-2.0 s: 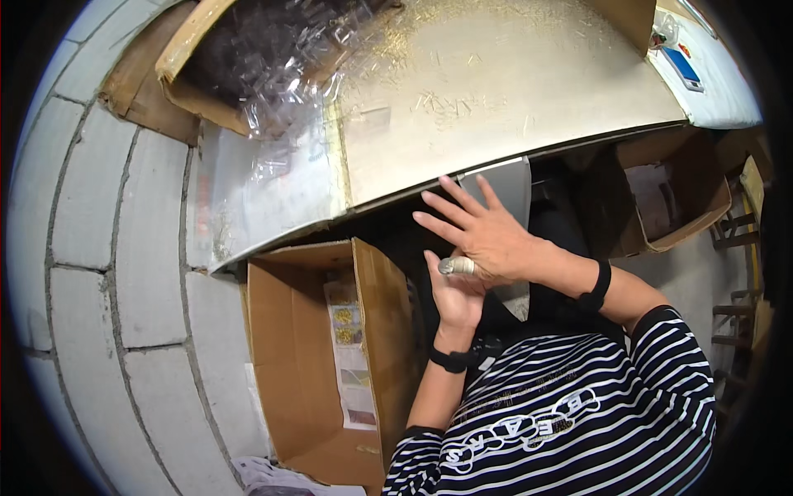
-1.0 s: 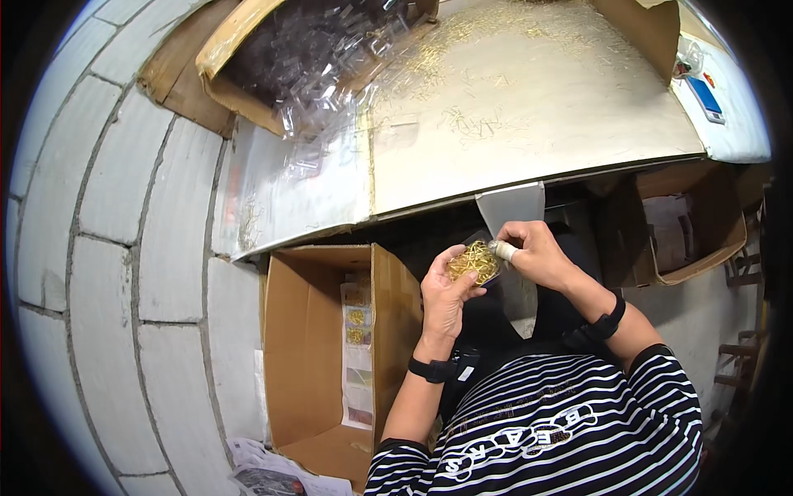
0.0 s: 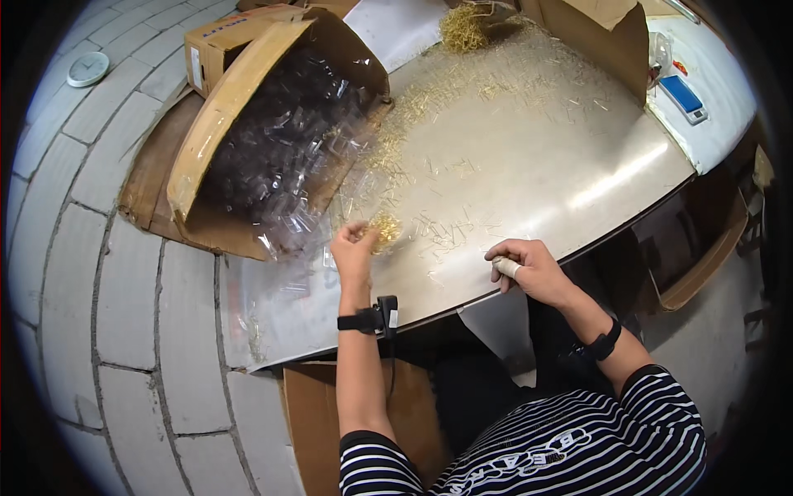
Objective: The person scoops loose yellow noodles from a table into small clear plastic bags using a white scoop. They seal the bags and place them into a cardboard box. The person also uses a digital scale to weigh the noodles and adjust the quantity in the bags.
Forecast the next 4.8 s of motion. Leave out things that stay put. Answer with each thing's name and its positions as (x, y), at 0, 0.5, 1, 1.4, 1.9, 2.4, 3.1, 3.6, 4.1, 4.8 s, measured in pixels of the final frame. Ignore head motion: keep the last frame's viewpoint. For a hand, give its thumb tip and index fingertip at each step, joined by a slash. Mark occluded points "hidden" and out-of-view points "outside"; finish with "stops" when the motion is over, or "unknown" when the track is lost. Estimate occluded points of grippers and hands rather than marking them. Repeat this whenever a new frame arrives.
clear plastic box of gold pins: (382, 231) (409, 253) (416, 231) (420, 229) (424, 240) (431, 237) (399, 237) (435, 294) (440, 312) (447, 339)
left hand: (374, 231)/(365, 222) (402, 257)/(390, 254) (416, 238)/(401, 227) (417, 233)/(407, 224) (419, 242)/(409, 232) (423, 240)/(412, 229) (384, 241)/(381, 232) (411, 286)/(428, 268) (424, 310)/(438, 287) (424, 327)/(444, 315)
right hand: (497, 262)/(486, 260) (430, 258)/(434, 254) (446, 231)/(454, 246) (470, 178)/(469, 186) (451, 212)/(454, 220) (448, 237)/(456, 240) (459, 223)/(454, 204) (437, 299)/(422, 257) (431, 345)/(408, 304) (480, 358)/(448, 330)

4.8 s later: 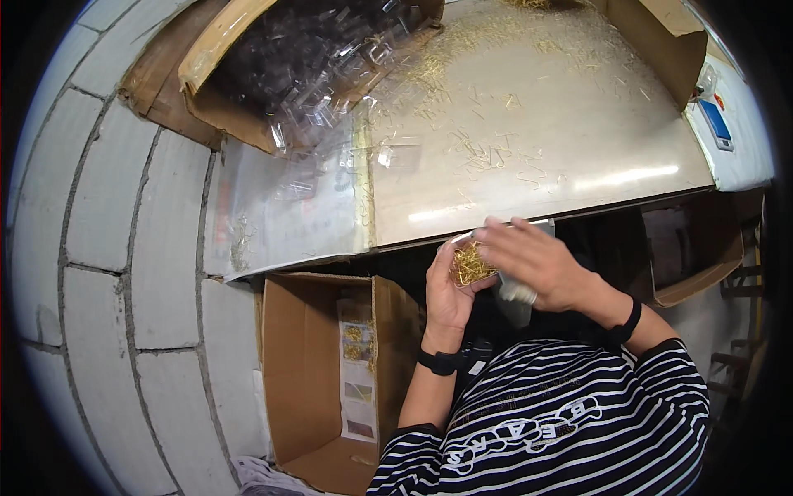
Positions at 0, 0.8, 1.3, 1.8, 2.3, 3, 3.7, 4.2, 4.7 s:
clear plastic box of gold pins: (472, 262) (481, 259) (478, 260) (470, 266) (470, 262) (342, 288) (354, 376) (361, 385) (350, 409)
left hand: (445, 247)/(468, 238) (455, 246)/(472, 240) (448, 248)/(467, 243) (419, 257)/(459, 239) (408, 254)/(460, 237) (308, 288)/(329, 273) (349, 386)/(349, 384) (359, 395)/(356, 394) (346, 416)/(346, 412)
right hand: (506, 288)/(483, 247) (497, 295)/(477, 259) (494, 300)/(472, 269) (465, 279)/(442, 224) (460, 210)/(441, 172) (484, 222)/(469, 206) (533, 204)/(523, 187) (498, 252)/(484, 238) (508, 248)/(493, 233)

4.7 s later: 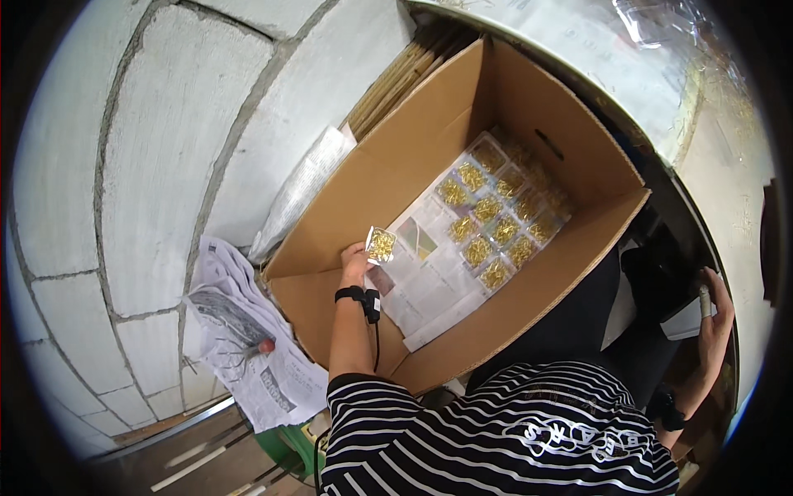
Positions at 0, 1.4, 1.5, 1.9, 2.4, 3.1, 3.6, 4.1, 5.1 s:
clear plastic box of gold pins: (380, 246) (369, 272) (368, 270) hidden hidden hidden hidden (395, 293) (395, 293)
clear plastic box of gold pins: (713, 134) (713, 134) (713, 134) (713, 134) (713, 134) (715, 163) (708, 210) (625, 309) (633, 323)
left hand: (370, 250)/(372, 245) (393, 284)/(392, 281) (392, 283)/(391, 281) (404, 233)/(407, 234) (691, 123)/(674, 114) (709, 147)/(707, 149) (709, 207)/(705, 183) (631, 284)/(634, 287) (643, 297)/(644, 304)
right hand: (706, 295)/(707, 271) (674, 300)/(675, 276) (675, 302)/(676, 277) (714, 288)/(724, 263) (740, 138)/(745, 135) (752, 273)/(762, 260) (728, 215)/(740, 195) (755, 251)/(756, 234) (683, 354)/(693, 338)

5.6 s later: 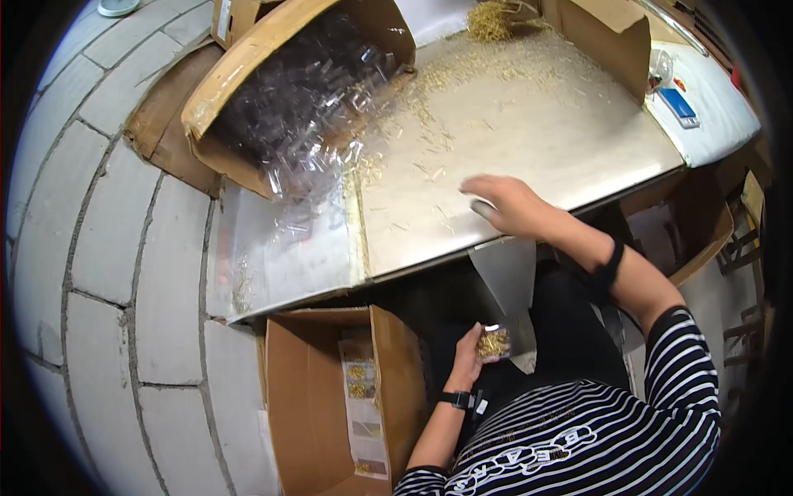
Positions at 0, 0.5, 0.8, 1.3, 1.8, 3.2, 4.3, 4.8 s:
clear plastic box of gold pins: (493, 342) (493, 336) (509, 328) (520, 319) (512, 336) (487, 320) (409, 423) (443, 422)
left hand: (479, 326)/(493, 329) (490, 327)/(492, 323) (496, 313)/(504, 312) (497, 303)/(514, 298) (492, 320)/(506, 316) (449, 319)/(475, 303) (396, 429)/(396, 425) (429, 432)/(431, 435)
right hand: (477, 205)/(466, 191) (476, 208)/(462, 192) (487, 193)/(481, 172) (527, 302)/(509, 285) (534, 329)/(525, 308) (504, 327)/(492, 279) (557, 266)/(548, 250) (540, 296)/(527, 280)

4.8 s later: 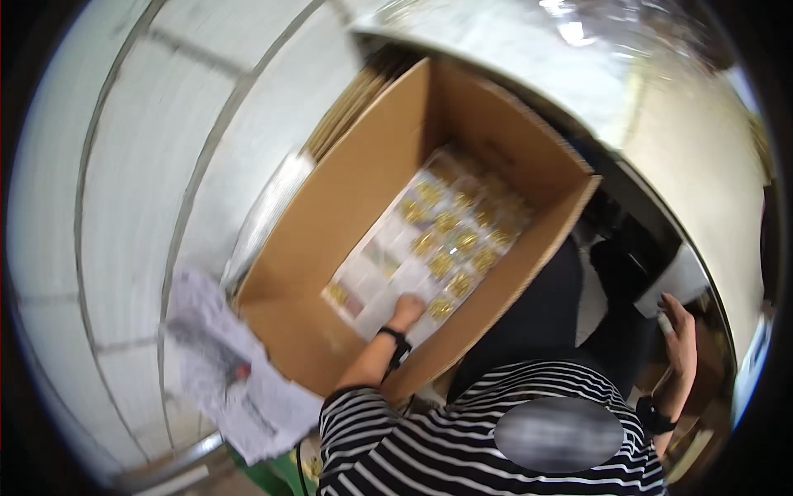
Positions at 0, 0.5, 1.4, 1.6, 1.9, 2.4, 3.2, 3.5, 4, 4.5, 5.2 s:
clear plastic box of gold pins: hidden hidden hidden hidden hidden (653, 104) (589, 280) (607, 308) (610, 309) (606, 319) (636, 311)
left hand: (421, 307)/(420, 311) (420, 219)/(421, 218) (660, 71)/(656, 72) (672, 90)/(668, 84) (671, 97)/(667, 87) (641, 90)/(632, 88) (590, 249)/(593, 259) (620, 276)/(622, 290) (613, 286)/(618, 298) (605, 288)/(611, 301) (631, 277)/(637, 287)

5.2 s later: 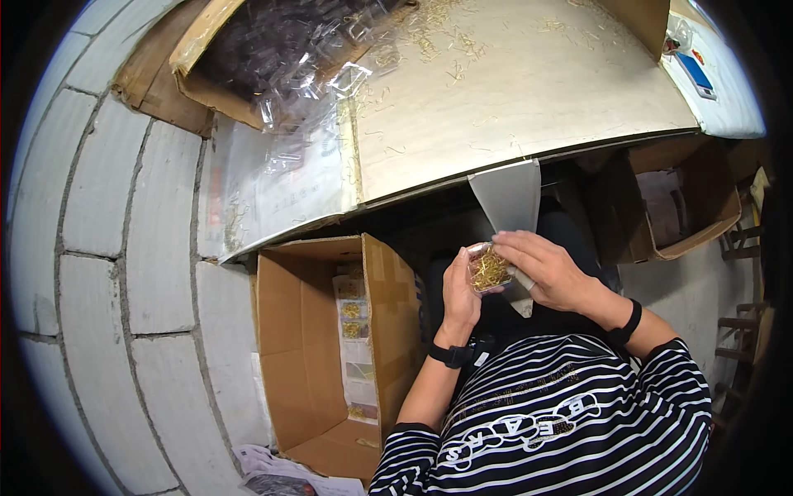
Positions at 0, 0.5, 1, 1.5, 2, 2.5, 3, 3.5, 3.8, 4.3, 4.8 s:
clear plastic box of gold pins: (488, 268) (487, 264) (487, 263) (503, 265) (503, 258) (488, 263) (497, 258) (507, 253) (502, 259) (492, 257) (498, 256)
left hand: (462, 251)/(487, 245) (468, 251)/(480, 244) (460, 249)/(477, 242) (485, 252)/(491, 243) (486, 248)/(494, 241) (474, 248)/(481, 239) (471, 237)/(481, 215) (478, 235)/(497, 229) (462, 244)/(494, 238) (478, 251)/(483, 237) (487, 250)/(492, 238)
right hand: (517, 272)/(499, 246) (503, 280)/(484, 255) (506, 281)/(486, 255) (508, 241)/(503, 235) (499, 231)/(496, 230) (495, 244)/(494, 234) (475, 276)/(466, 228) (522, 217)/(504, 186) (532, 223)/(521, 226) (524, 264)/(525, 240) (510, 285)/(507, 271)

